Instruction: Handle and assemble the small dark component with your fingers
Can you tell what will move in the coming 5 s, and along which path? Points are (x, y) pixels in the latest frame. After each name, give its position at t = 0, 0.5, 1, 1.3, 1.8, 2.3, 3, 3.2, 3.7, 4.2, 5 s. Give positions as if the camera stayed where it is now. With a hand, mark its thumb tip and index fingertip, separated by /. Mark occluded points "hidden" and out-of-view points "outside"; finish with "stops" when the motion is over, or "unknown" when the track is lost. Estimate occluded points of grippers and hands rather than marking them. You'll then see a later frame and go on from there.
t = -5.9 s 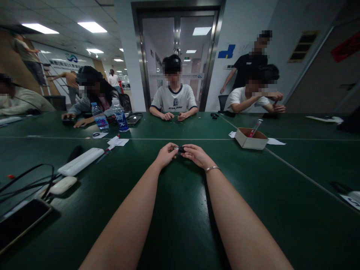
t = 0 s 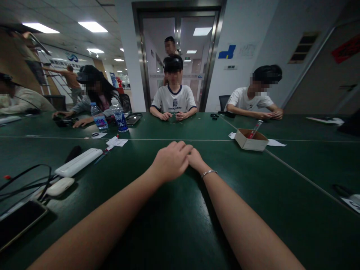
left hand: (187, 158)/(193, 150) (174, 150)/(177, 149) (177, 153)/(178, 150) (176, 153)/(177, 149) (175, 153)/(175, 149) (176, 152)/(174, 146) (176, 148)/(174, 151) (177, 150)/(175, 149) (178, 151)/(176, 149) (178, 150)/(175, 150) (175, 145)/(173, 150)
right hand: (177, 155)/(178, 152) (177, 157)/(177, 153) (181, 154)/(180, 149) (182, 151)/(182, 147) (183, 151)/(182, 147) (182, 151)/(182, 147) (182, 151)/(182, 147) (183, 151)/(182, 147) (182, 150)/(182, 148) (180, 151)/(181, 148) (178, 150)/(180, 145)

